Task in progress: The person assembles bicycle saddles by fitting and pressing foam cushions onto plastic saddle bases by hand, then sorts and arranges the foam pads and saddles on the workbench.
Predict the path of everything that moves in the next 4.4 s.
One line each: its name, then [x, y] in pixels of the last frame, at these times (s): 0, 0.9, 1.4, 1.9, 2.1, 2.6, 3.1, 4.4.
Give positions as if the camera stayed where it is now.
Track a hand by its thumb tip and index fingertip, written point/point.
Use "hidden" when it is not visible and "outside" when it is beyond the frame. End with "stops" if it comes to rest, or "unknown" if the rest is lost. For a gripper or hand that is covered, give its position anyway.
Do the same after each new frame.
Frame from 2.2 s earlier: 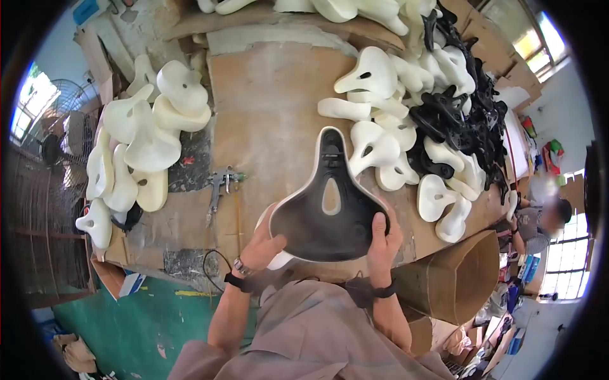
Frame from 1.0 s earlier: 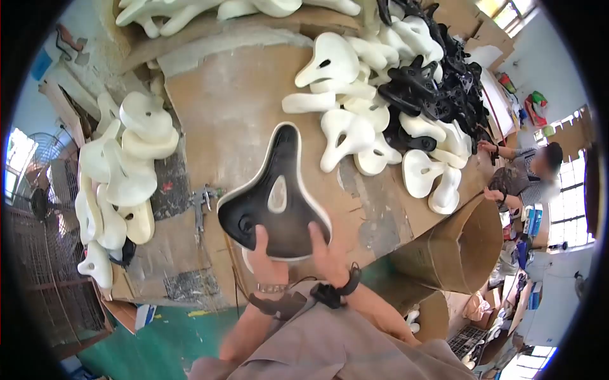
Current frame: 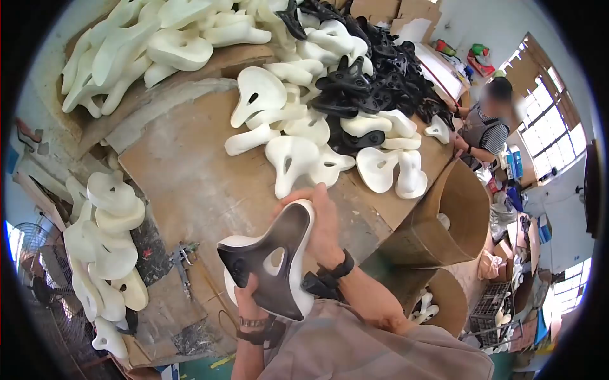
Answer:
white foam saddle with black base: [272, 264] [254, 263] [285, 245] [455, 293] [450, 304] [450, 304] [450, 304] hidden
white slotted foam pad: [231, 285] [231, 285] [293, 289] [263, 275] [258, 273] [250, 272] [198, 267] [183, 266]
left hand: [254, 273]/[252, 260] [247, 270]/[247, 260] [263, 269]/[256, 254] [242, 283]/[229, 271] [235, 278]/[226, 267] [233, 262]/[212, 249] [215, 252]/[203, 252] [147, 293]/[149, 291]
right hand: [325, 186]/[286, 201] [298, 250]/[303, 191] [349, 270]/[358, 244] [400, 272]/[411, 260] [353, 267]/[355, 265] [320, 272]/[321, 268] [323, 274]/[325, 271] [321, 275]/[318, 263]

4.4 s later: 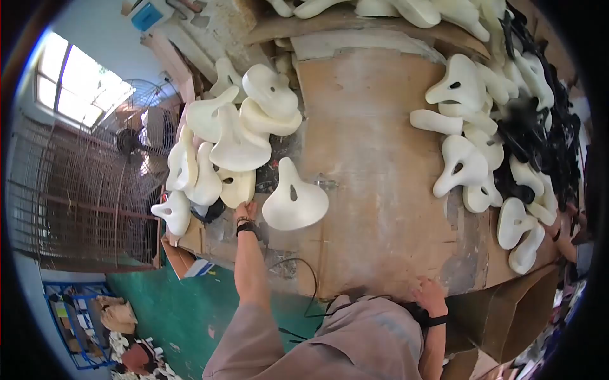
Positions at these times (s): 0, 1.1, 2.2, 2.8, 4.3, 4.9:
cream slotted foam pad: [236, 185] [307, 217] [416, 279] [449, 254] [496, 268] [503, 257]
black plastic saddle base: hidden hidden [512, 158] [491, 241] [478, 258] [478, 246]
glossy black plastic saddle base: hidden hidden [528, 197] [504, 224] [485, 214] [485, 214]
left hand: [242, 201]/[244, 200] [275, 253]/[275, 235] [378, 314]/[364, 295] [398, 268]/[395, 251] [441, 279]/[443, 252] [450, 268]/[450, 248]
right hand: [415, 292]/[420, 279] [414, 277]/[418, 272] [514, 182]/[509, 181] [496, 273]/[491, 270] [503, 275]/[510, 260] [490, 276]/[499, 257]

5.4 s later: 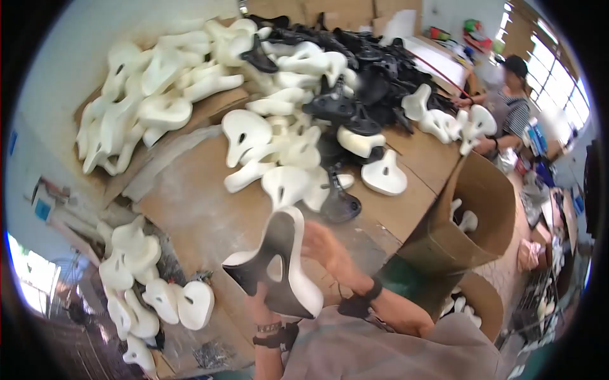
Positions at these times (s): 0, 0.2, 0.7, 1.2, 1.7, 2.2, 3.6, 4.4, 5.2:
cream slotted foam pad: [278, 271] [302, 274] [304, 278] [293, 284] [276, 298] [268, 307] hidden hidden hidden
black plastic saddle base: [271, 271] [297, 274] [299, 279] [289, 286] [273, 300] [265, 310] hidden hidden hidden
stack of white foam pads: [134, 247] [134, 247] [134, 247] [134, 247] [134, 247] [134, 247] [134, 247] [134, 247] [132, 260]
left hand: [263, 282]/[260, 272] [279, 283]/[274, 269] [284, 284]/[285, 275] [281, 285]/[277, 267] [268, 300]/[265, 284] [254, 312]/[241, 294] [205, 300]/[199, 295] [135, 286]/[136, 293] [132, 281]/[134, 279]
right hand: [328, 264]/[304, 225] [358, 212]/[311, 209] [351, 217]/[317, 225] [304, 224]/[287, 243] [267, 253]/[263, 259] [264, 265]/[254, 268] [361, 239]/[357, 241] [245, 271]/[247, 266] [139, 251]/[139, 245]

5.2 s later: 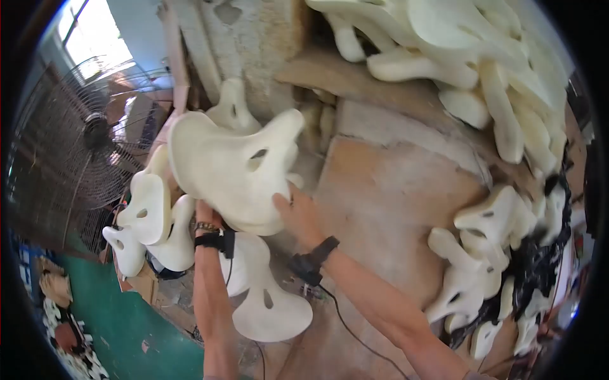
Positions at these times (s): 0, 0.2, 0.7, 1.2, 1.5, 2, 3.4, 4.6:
stack of white foam pads: [240, 171] [234, 211] [428, 340] [402, 330] [366, 341] stops
off-white slotted foam pad: [233, 107] [233, 107] [233, 107] [233, 107] [233, 107] [233, 107] [228, 318] [258, 326]
left hand: [208, 188]/[212, 182] [208, 218]/[211, 206] [382, 346]/[375, 333] [235, 274]/[225, 261] [203, 270]/[200, 260] [208, 277]/[202, 265] [215, 277]/[206, 265] [214, 279]/[209, 269]
right hand: [278, 197]/[283, 182] [313, 256]/[316, 231] [440, 372]/[437, 368] [442, 349]/[464, 330] [378, 315]/[386, 285] [249, 173]/[254, 156] [235, 315]/[229, 306] [160, 227]/[169, 225]

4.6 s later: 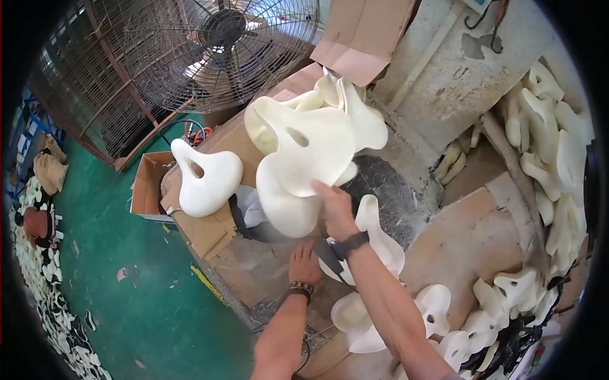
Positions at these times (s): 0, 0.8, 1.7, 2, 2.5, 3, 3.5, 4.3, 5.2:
pair of white foam pads: [300, 163] [466, 362] [429, 341] stops
white foam saddle with split nose: [206, 177] [206, 177] [206, 177] [206, 177] [229, 205] [394, 324] [376, 351] [293, 288] [217, 189]
left hand: [317, 259]/[316, 245] [299, 249]/[305, 238] [213, 295]/[194, 278] [213, 214]/[184, 184] [231, 259]/[200, 225] [350, 370]/[344, 328] [339, 309]/[343, 277] [270, 269]/[263, 251] [287, 154]/[280, 122]
right hand: [321, 184]/[318, 184] outside [430, 369]/[422, 367] outside/[423, 379] outside [410, 375]/[431, 337] outside/[403, 374] [340, 365]/[369, 334] outside/[340, 365]

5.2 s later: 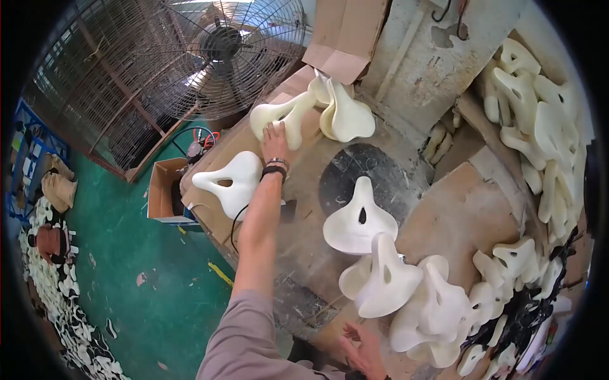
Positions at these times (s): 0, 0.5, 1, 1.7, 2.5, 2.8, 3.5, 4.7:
yellowish slotted foam pad: [280, 119] [285, 140] [285, 140] [285, 140] [285, 140] [286, 137] [312, 224] [423, 374]
left hand: [290, 149]/[282, 123] [235, 166]/[211, 159] [204, 181]/[201, 179] [191, 171]/[189, 171] [246, 150]/[240, 128] [286, 166]/[293, 138] [278, 255]/[283, 231] outside
right hand: [340, 340]/[348, 324] [344, 330]/[351, 314] [332, 335]/[338, 321] [329, 329]/[335, 314] [333, 333]/[337, 318] [333, 332]/[337, 318] [362, 347]/[369, 340] [478, 355]/[482, 351]

